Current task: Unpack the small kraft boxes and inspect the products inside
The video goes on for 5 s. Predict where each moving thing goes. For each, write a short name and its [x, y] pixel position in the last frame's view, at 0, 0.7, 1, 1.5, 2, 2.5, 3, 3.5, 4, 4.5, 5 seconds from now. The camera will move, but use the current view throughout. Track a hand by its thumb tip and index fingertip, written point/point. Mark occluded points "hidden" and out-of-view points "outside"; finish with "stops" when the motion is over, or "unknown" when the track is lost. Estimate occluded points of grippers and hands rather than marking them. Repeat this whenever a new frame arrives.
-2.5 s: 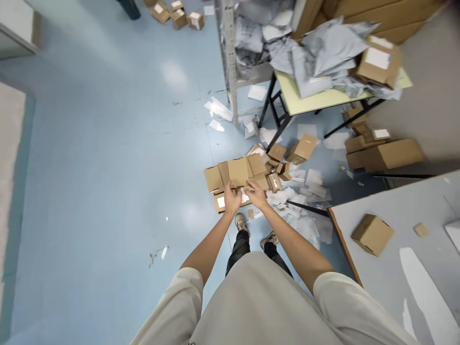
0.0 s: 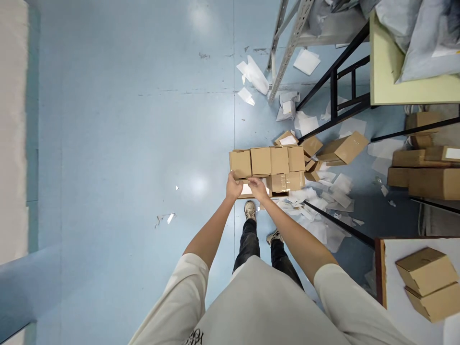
small kraft box: [436, 301] [436, 301] [436, 301] [436, 301] [455, 314] [455, 323] outside outside outside outside outside
small kraft box: [241, 164] [298, 171] [405, 224] [419, 257] [433, 257] [458, 272] stops
left hand: [242, 182]/[236, 172] [300, 202]/[301, 185] [416, 270]/[432, 254] [444, 296]/[448, 283] [459, 292]/outside outside outside outside outside outside outside
right hand: [249, 184]/[247, 179] [311, 207]/[310, 194] [424, 278]/[421, 261] outside outside outside outside outside outside outside outside

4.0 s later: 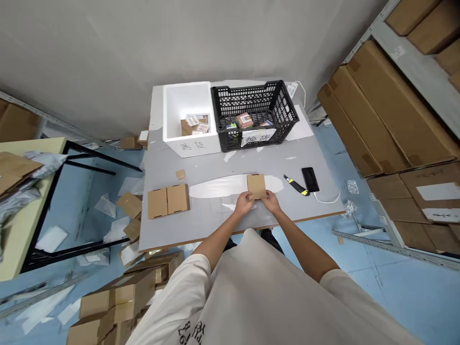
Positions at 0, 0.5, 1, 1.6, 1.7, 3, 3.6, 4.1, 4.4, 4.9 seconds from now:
small kraft box: [257, 187] [278, 190] [282, 191] [282, 192] [282, 191] [277, 184] [275, 193] [277, 186] stops
left hand: [252, 200]/[252, 194] [281, 199]/[280, 194] [282, 194]/[276, 185] [282, 191]/[274, 183] [283, 191]/[273, 182] [273, 182]/[271, 181] [270, 196]/[266, 189] [273, 185]/[266, 181] [273, 190]/[267, 183] [274, 194]/[271, 188]
right hand: [263, 198]/[262, 192] [295, 194]/[295, 188] [298, 190]/[296, 182] [298, 187]/[298, 179] [298, 187]/[297, 180] [295, 181]/[291, 180] [292, 192]/[290, 183] [293, 183]/[293, 177] [294, 186]/[293, 179] [296, 191]/[293, 183]

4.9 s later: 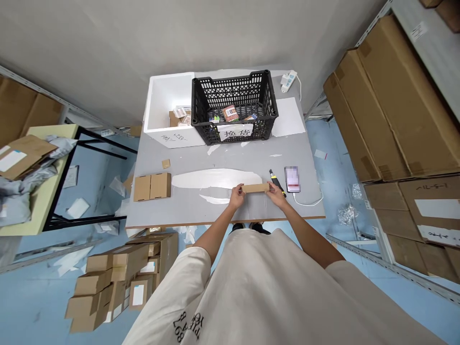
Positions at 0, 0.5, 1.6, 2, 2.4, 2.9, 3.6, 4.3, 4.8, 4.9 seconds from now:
left hand: [244, 192]/[244, 185] [253, 190]/[253, 174] [237, 185]/[238, 181] [236, 193]/[237, 186] [238, 196]/[235, 187] [237, 193]/[236, 182] [238, 186]/[235, 179] [237, 190]/[235, 184] [240, 201]/[237, 186] [241, 196]/[237, 186]
right hand: [266, 191]/[267, 182] [258, 189]/[257, 177] [259, 188]/[261, 180] [260, 192]/[259, 185] [260, 194]/[262, 186] [259, 193]/[260, 181] [258, 186]/[260, 178] [259, 179]/[260, 179] [257, 175]/[257, 174] [258, 176]/[257, 176]

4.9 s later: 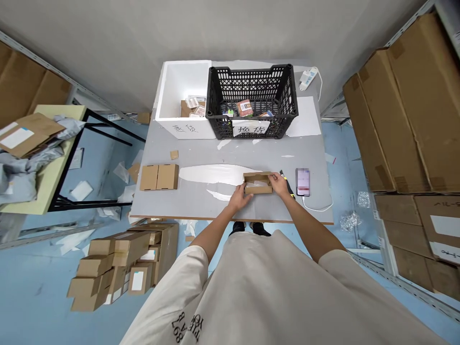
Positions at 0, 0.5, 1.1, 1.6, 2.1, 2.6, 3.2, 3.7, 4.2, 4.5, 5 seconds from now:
small kraft box: [258, 184] [258, 183] [251, 178] [247, 175] [247, 176] [242, 176] stops
white paper-wrapped packet: hidden [258, 189] [258, 189] [255, 187] [252, 185] [273, 181] stops
white wrapping paper: hidden [241, 187] [241, 187] [241, 187] [241, 187] [241, 187] [241, 187] [231, 185] [233, 186] [264, 189] [270, 195]
left hand: [251, 195]/[247, 184] [248, 200]/[248, 185] [244, 198]/[241, 180] [240, 196]/[241, 177] [239, 196]/[242, 179] [236, 195]/[238, 178] [233, 195]/[234, 179] unknown
right hand: [270, 176]/[269, 176] [271, 170]/[272, 168] [263, 184]/[258, 181] [249, 190]/[243, 190] [257, 186]/[255, 183] [276, 183]/[279, 184] [259, 184]/[256, 181] [239, 188]/[242, 184] [237, 187]/[239, 184] [268, 189]/[272, 186] [276, 195]/[279, 191]

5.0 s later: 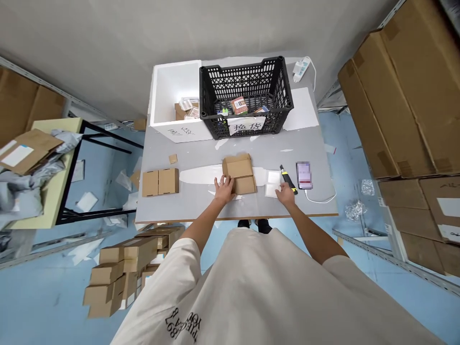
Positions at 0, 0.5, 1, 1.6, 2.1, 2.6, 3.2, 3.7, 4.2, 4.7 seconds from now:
small kraft box: [239, 174] [240, 175] [221, 168] [202, 166] stops
white wrapping paper: [272, 191] [275, 191] [275, 191] [275, 191] [275, 191] [273, 191] [259, 185] [248, 182] [247, 180] [249, 176]
left hand: [234, 194]/[235, 179] [234, 198]/[236, 192] [211, 191]/[214, 187] [196, 189]/[199, 184] [229, 187]/[233, 180] [265, 194]/[267, 189] [256, 192]/[255, 187] [242, 192]/[242, 187] [244, 188]/[239, 180] [242, 177]/[241, 174]
right hand: [277, 191]/[280, 186] [256, 189]/[253, 183] [231, 184]/[228, 180] [213, 181]/[211, 176] [256, 179]/[253, 176] [282, 192]/[280, 189] [269, 184]/[264, 180] [255, 182]/[250, 176] [252, 182]/[252, 175] [247, 183]/[248, 180]

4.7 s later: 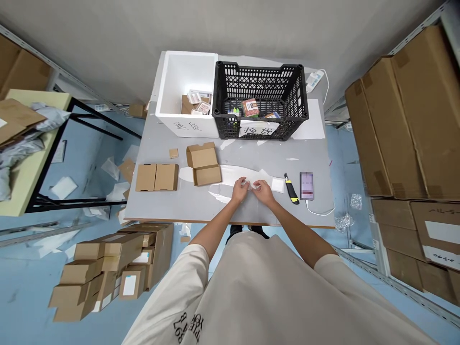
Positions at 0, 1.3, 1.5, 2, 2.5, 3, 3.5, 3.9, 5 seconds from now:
left hand: [248, 181]/[246, 178] [242, 200]/[244, 189] [241, 200]/[243, 190] [242, 200]/[245, 190] [245, 199]/[247, 190] [250, 203]/[258, 193] [239, 199]/[241, 192] [246, 193]/[251, 183] [240, 203]/[244, 199]
right hand: [253, 189]/[254, 185] [252, 193]/[251, 188] [247, 196]/[251, 190] [253, 193]/[253, 190] [267, 191]/[267, 186] [260, 197]/[258, 187] [259, 194]/[258, 184] [256, 191]/[255, 182] [255, 197]/[256, 185]

